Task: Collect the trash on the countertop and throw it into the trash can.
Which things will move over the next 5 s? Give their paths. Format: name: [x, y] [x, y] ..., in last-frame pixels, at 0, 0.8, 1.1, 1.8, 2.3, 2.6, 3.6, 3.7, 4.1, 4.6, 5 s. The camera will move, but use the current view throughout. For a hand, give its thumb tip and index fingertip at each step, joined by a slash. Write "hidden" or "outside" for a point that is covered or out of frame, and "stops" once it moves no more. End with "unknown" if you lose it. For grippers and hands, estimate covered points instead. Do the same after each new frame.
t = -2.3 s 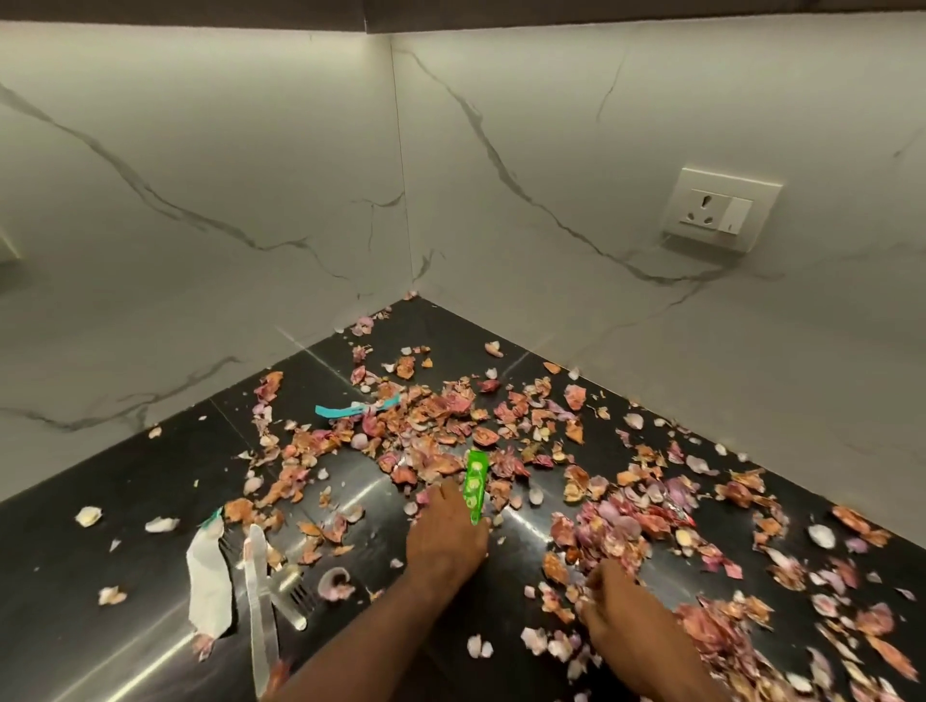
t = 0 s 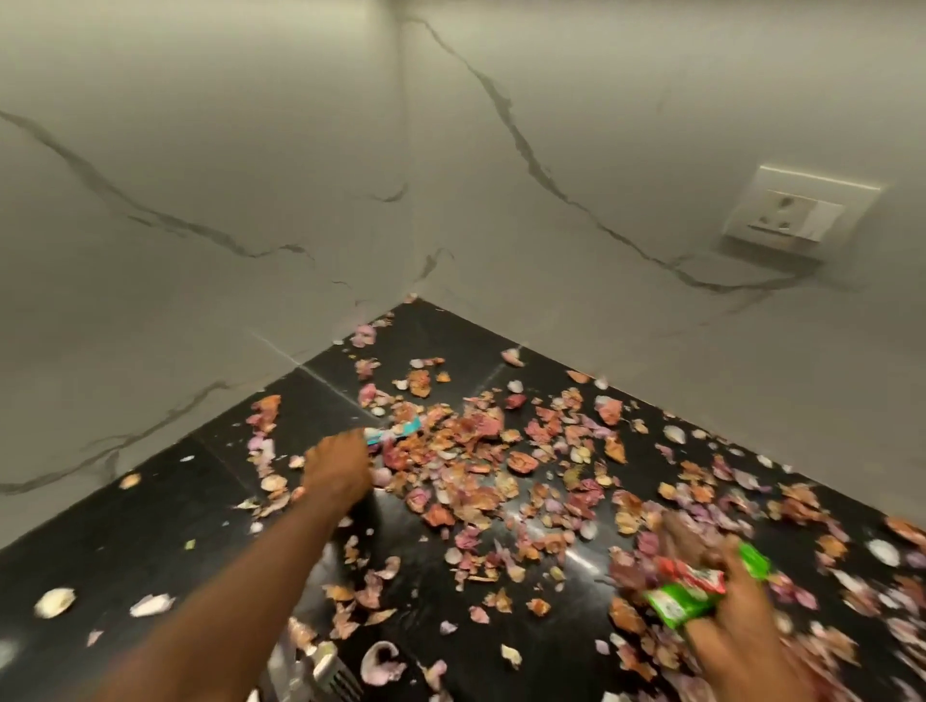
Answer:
green wrapper: [692, 593] [621, 602] [547, 559] [508, 618] [511, 622] [514, 630] [506, 640] [507, 642] [521, 636] [530, 621] [547, 633]
teal wrapper strip: [391, 431] [424, 435] [503, 529] hidden hidden hidden [465, 532] [466, 532] [490, 526] [503, 513] [527, 523]
white and teal wrapper: [223, 659] [223, 659] [223, 659] [220, 648] [220, 650] [234, 626] [470, 567] [470, 568] [488, 563] [500, 551] [518, 558]
red wrapper: [692, 576] [614, 575] [545, 625] [527, 615] [514, 608] [514, 615] hidden hidden hidden hidden hidden
bunch of steel forks and knives: [311, 673] [311, 673] [311, 673] [311, 673] [311, 673] [311, 673] outside outside outside outside outside
left hand: [381, 469]/[364, 447] [395, 481]/[406, 466] [514, 599]/[520, 572] [253, 679]/[189, 685] [249, 671]/[184, 689] [228, 631]/[227, 630] [313, 632]/[273, 671] [315, 640]/[278, 670] outside outside outside/[418, 643]
right hand: [745, 553]/[700, 527] [624, 506]/[598, 519] [516, 528]/[500, 550] [493, 523]/[500, 546] [498, 523]/[503, 545] [492, 530]/[499, 546] [483, 532]/[473, 553] [484, 533]/[475, 552] [503, 530]/[496, 547] [517, 521]/[503, 534] [537, 528]/[522, 543]

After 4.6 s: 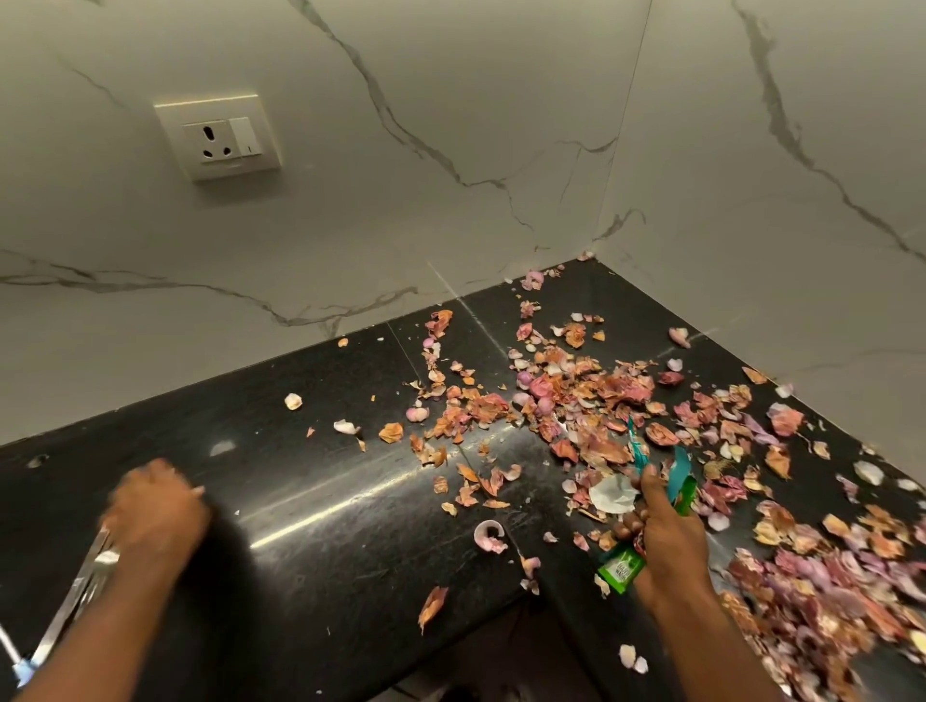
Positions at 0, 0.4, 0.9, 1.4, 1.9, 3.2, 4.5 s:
green wrapper: [631, 556] [647, 573] [676, 605] [590, 591] outside outside outside
teal wrapper strip: [637, 449] [660, 464] [704, 490] [617, 488] outside outside outside
white and teal wrapper: [618, 492] [640, 508] [680, 533] [578, 519] outside outside hidden
red wrapper: hidden hidden [685, 588] [613, 576] outside outside hidden
bunch of steel forks and knives: [84, 582] [114, 542] stops
left hand: [189, 508]/[152, 496] [523, 614]/[522, 533] [575, 531]/[576, 477] [529, 508]/[544, 479] outside/[333, 694] outside outside
right hand: [645, 467]/[626, 478] [665, 480]/[644, 489] [704, 511]/[683, 517] [635, 502]/[618, 515] [330, 654]/[319, 679] outside outside

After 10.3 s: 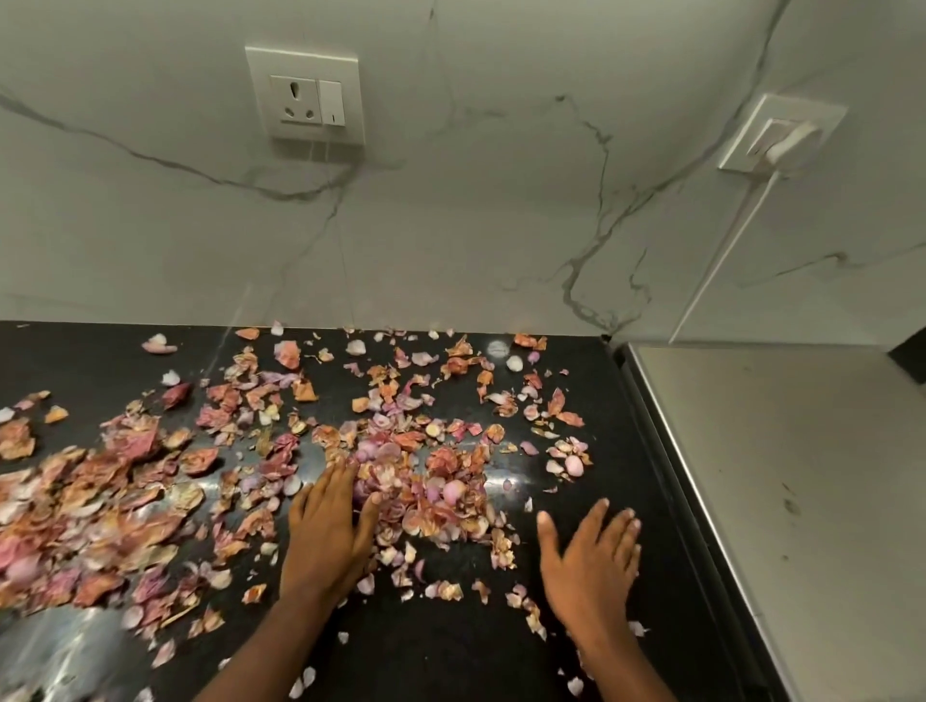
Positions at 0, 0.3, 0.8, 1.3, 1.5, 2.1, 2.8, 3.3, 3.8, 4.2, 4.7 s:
pile of onion peels: [427, 485] [413, 483] [424, 495] [426, 499] [425, 497] [421, 503] [419, 497] [418, 491] [413, 498] [412, 495] [406, 501]
left hand: [376, 494]/[352, 459] [373, 497]/[354, 460] [371, 495]/[355, 463] [370, 497]/[355, 465] [373, 498]/[347, 454] [353, 498]/[337, 461] [348, 496]/[338, 466] [339, 497]/[333, 468] [320, 492]/[328, 471] [321, 492]/[332, 473] [310, 489]/[331, 479]
right hand: [548, 514]/[604, 497] [459, 513]/[470, 468] [571, 672]/[611, 593] [555, 607]/[618, 528] [505, 647]/[539, 573] [549, 616]/[557, 583] [540, 595]/[539, 576] [506, 600]/[510, 549] [512, 608]/[506, 598] [523, 546]/[513, 524] [510, 528]/[505, 499]

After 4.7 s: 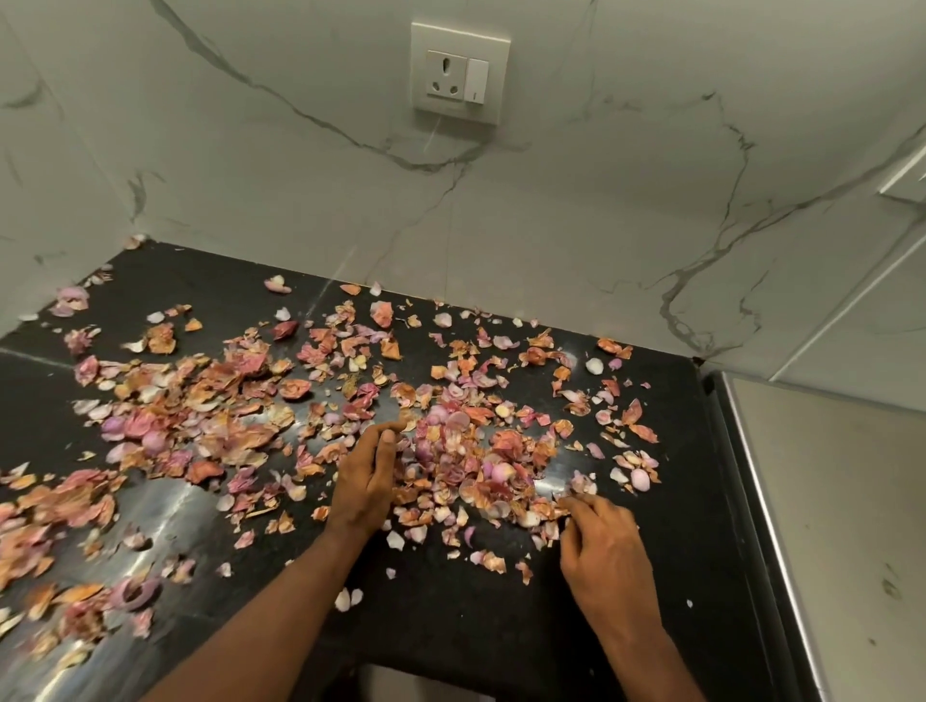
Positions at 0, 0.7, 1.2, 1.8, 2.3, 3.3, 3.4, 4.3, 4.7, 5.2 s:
pile of onion peels: [470, 466] [465, 449] [468, 437] [479, 452] [481, 454] [482, 435] [480, 433] [517, 440] [526, 449] [525, 455]
left hand: [389, 431]/[406, 429] [306, 441]/[352, 448] [284, 455]/[336, 465] [279, 458]/[331, 468] [280, 457]/[334, 467] [386, 500]/[380, 463] [412, 510]/[374, 459] [468, 479]/[485, 463] [482, 431]/[493, 408] [479, 421]/[457, 391]
right hand: [566, 519]/[565, 491] [433, 523]/[430, 480] [462, 490]/[449, 466] [403, 570]/[397, 562] [413, 606]/[392, 557] [519, 504]/[507, 479] [515, 510]/[512, 475] [519, 531]/[519, 500] [529, 522]/[518, 495] [589, 502]/[629, 474]

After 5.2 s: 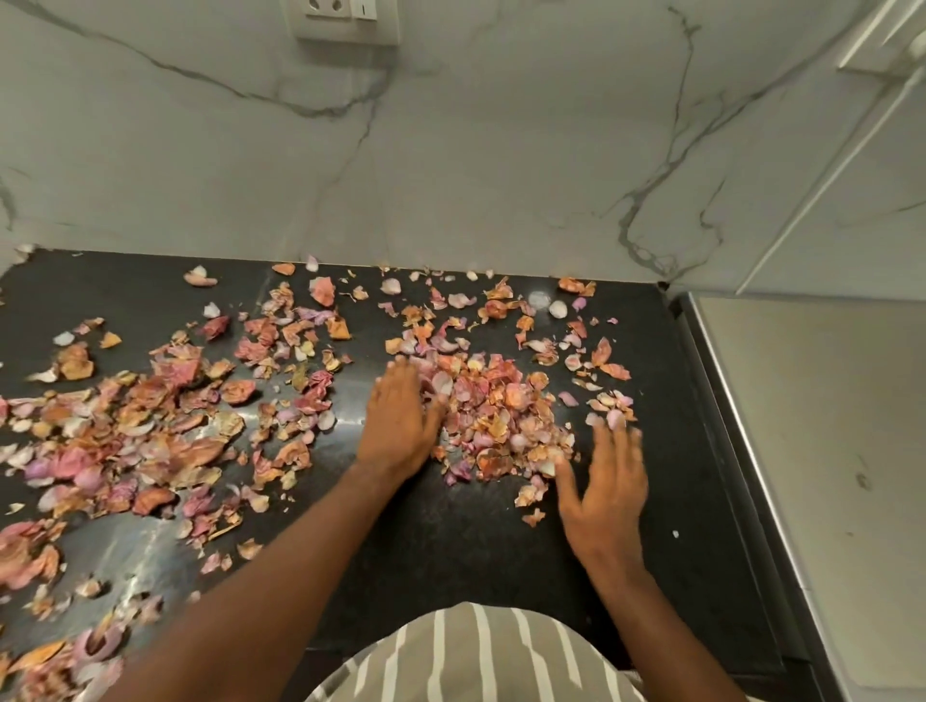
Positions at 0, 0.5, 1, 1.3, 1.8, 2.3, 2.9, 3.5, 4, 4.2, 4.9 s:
left hand: [441, 392]/[415, 364] [425, 401]/[425, 377] [436, 410]/[433, 385] [437, 410]/[433, 384] [438, 411]/[431, 386] [438, 411]/[433, 387] [438, 410]/[433, 387] [437, 410]/[432, 388] [430, 364]/[426, 342] [439, 352]/[413, 326] [455, 381]/[455, 358]
right hand: [565, 456]/[602, 419] [573, 413]/[598, 386] [546, 440]/[529, 397] [558, 415]/[552, 391] [553, 420]/[548, 392] [548, 429]/[576, 394] [566, 375]/[564, 352] [529, 415]/[523, 385] [552, 433]/[554, 402] [538, 426]/[550, 397] [547, 346]/[555, 329]

